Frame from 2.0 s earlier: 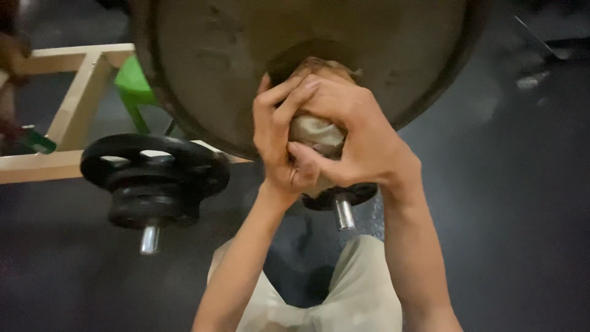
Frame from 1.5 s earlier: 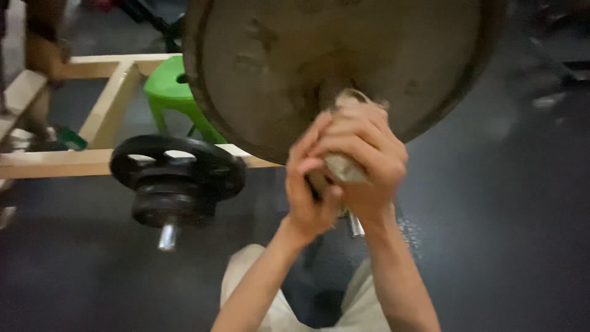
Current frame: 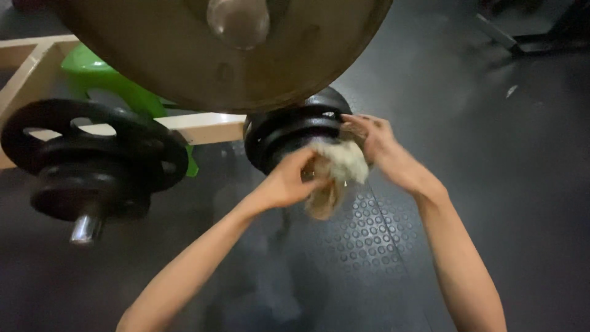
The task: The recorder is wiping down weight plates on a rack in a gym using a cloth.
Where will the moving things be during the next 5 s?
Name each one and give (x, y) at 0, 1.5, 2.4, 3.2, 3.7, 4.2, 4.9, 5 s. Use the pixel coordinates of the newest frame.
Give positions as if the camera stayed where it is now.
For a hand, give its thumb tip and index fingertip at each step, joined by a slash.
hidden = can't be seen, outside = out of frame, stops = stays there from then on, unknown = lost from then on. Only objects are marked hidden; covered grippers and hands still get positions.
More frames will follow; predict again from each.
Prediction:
crumpled beige cloth: (336, 171) (346, 157) (326, 176) (315, 192) (330, 189) (334, 193) (343, 188) (332, 193)
small black weight plate: (304, 161) (315, 161) (301, 176) (302, 185) (309, 184) (324, 187) (324, 180) (313, 184)
left hand: (331, 184)/(327, 166) (316, 158)/(292, 150) (296, 149)/(303, 148) (298, 150)/(315, 156) (309, 155)/(317, 166) (338, 159)/(329, 170) (341, 158)/(333, 163) (337, 158)/(326, 167)
right hand: (359, 140)/(344, 115) (347, 157)/(344, 141) (324, 169)/(322, 150) (314, 180)/(308, 163) (353, 192)/(311, 159) (325, 197)/(329, 166) (332, 190)/(337, 164) (326, 194)/(330, 162)

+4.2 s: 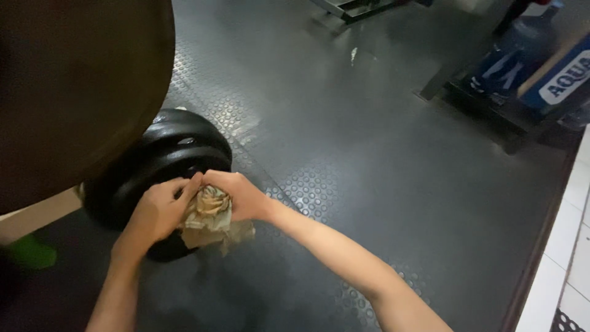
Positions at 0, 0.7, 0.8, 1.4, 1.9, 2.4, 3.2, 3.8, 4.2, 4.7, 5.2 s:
crumpled beige cloth: (211, 216) (212, 210) (206, 218) (197, 217) (170, 237) (178, 232) (176, 215) (182, 224) stops
small black weight plate: (179, 223) (174, 222) (168, 228) (164, 229) (142, 245) (167, 232) (160, 220) (156, 220) (159, 225) stops
left hand: (199, 179)/(200, 192) (201, 178)/(199, 184) (195, 180)/(191, 191) (178, 187)/(178, 193) (161, 217)/(162, 205) (159, 208)/(165, 198) (152, 188)/(170, 191) (147, 187)/(165, 189) (152, 191)/(167, 190) (158, 195)/(171, 189) (153, 192)/(173, 194)
right hand: (203, 223)/(195, 190) (201, 217)/(196, 187) (199, 222)/(191, 187) (187, 215)/(177, 189) (166, 242)/(146, 211) (183, 243)/(152, 210) (166, 227)/(152, 199) (180, 237)/(167, 217) (201, 217)/(145, 195) (180, 217)/(144, 194) (200, 229)/(136, 193)

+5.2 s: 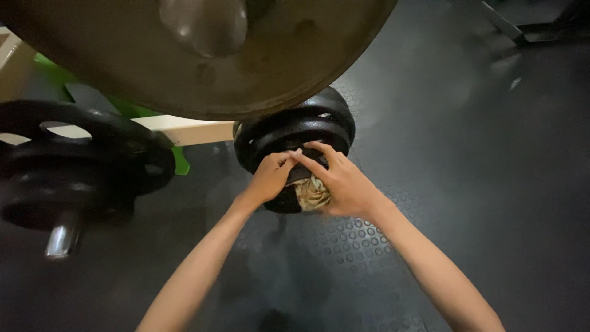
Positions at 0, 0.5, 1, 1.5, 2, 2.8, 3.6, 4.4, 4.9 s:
left hand: (296, 153)/(306, 162) (297, 153)/(304, 159) (300, 149)/(289, 181) (304, 148)/(306, 151) (302, 150)/(304, 151) (304, 150)/(302, 150) (304, 151)/(306, 154) (299, 150)/(303, 154) (306, 148)/(310, 152)
right hand: (323, 204)/(292, 149) (307, 192)/(304, 158) (322, 201)/(302, 158) (333, 193)/(303, 153) (311, 190)/(301, 155) (311, 192)/(304, 157) (314, 190)/(304, 157) (331, 193)/(303, 156) (317, 197)/(308, 157)

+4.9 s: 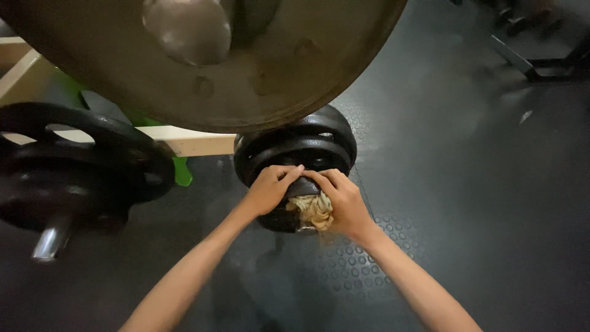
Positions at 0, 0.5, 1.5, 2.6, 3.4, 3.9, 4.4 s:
crumpled beige cloth: (313, 211) (312, 209) (320, 209) (322, 207) stops
right hand: (311, 213)/(304, 172) (312, 200)/(303, 172) (314, 210)/(309, 166) (318, 201)/(306, 166) stops

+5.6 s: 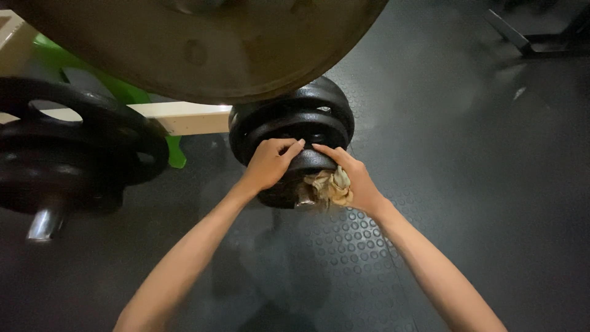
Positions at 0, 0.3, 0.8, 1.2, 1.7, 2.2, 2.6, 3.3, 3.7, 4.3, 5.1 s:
left hand: (302, 140)/(308, 154) (303, 141)/(307, 155) (301, 141)/(307, 153) (302, 141)/(308, 151) (303, 142)/(308, 148) (301, 141)/(309, 150) (301, 142)/(307, 149) (298, 141)/(306, 154) (296, 139)/(305, 147) (297, 141)/(304, 144) (291, 144)/(299, 145)
right hand: (317, 185)/(315, 145) (317, 182)/(316, 149) (319, 188)/(320, 150) (317, 184)/(320, 149) (318, 182)/(320, 149) (326, 170)/(318, 149) (323, 171)/(319, 148) (330, 189)/(320, 142) (334, 180)/(320, 141) (322, 176)/(323, 146) (322, 173)/(320, 145)

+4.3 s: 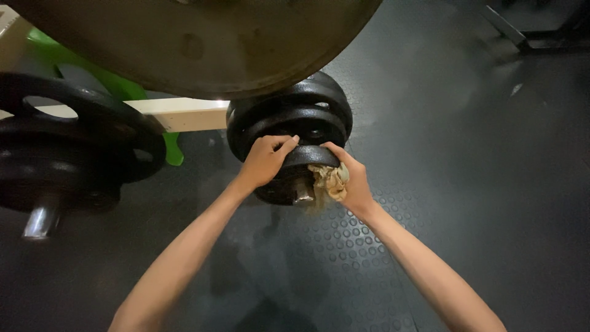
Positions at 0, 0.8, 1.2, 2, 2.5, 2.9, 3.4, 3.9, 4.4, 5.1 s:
crumpled beige cloth: (329, 183) (329, 182) (331, 180) (332, 182) (332, 182) (332, 182) (326, 180) (332, 181) (315, 182) (307, 185)
left hand: (296, 137)/(302, 140) (290, 141)/(298, 141) (291, 140)/(298, 142) (291, 140)/(300, 146) (285, 143)/(295, 148) (287, 141)/(296, 151) (284, 141)/(292, 150) (286, 136)/(280, 163) (285, 140)/(291, 154) (285, 138)/(278, 164)
right hand: (321, 172)/(321, 142) (320, 170)/(319, 141) (324, 163)/(320, 136) (313, 174)/(319, 141) (319, 171)/(323, 141) (322, 185)/(334, 139) (316, 176)/(322, 146) (319, 179)/(323, 139) (304, 187)/(312, 145) (312, 185)/(303, 140)

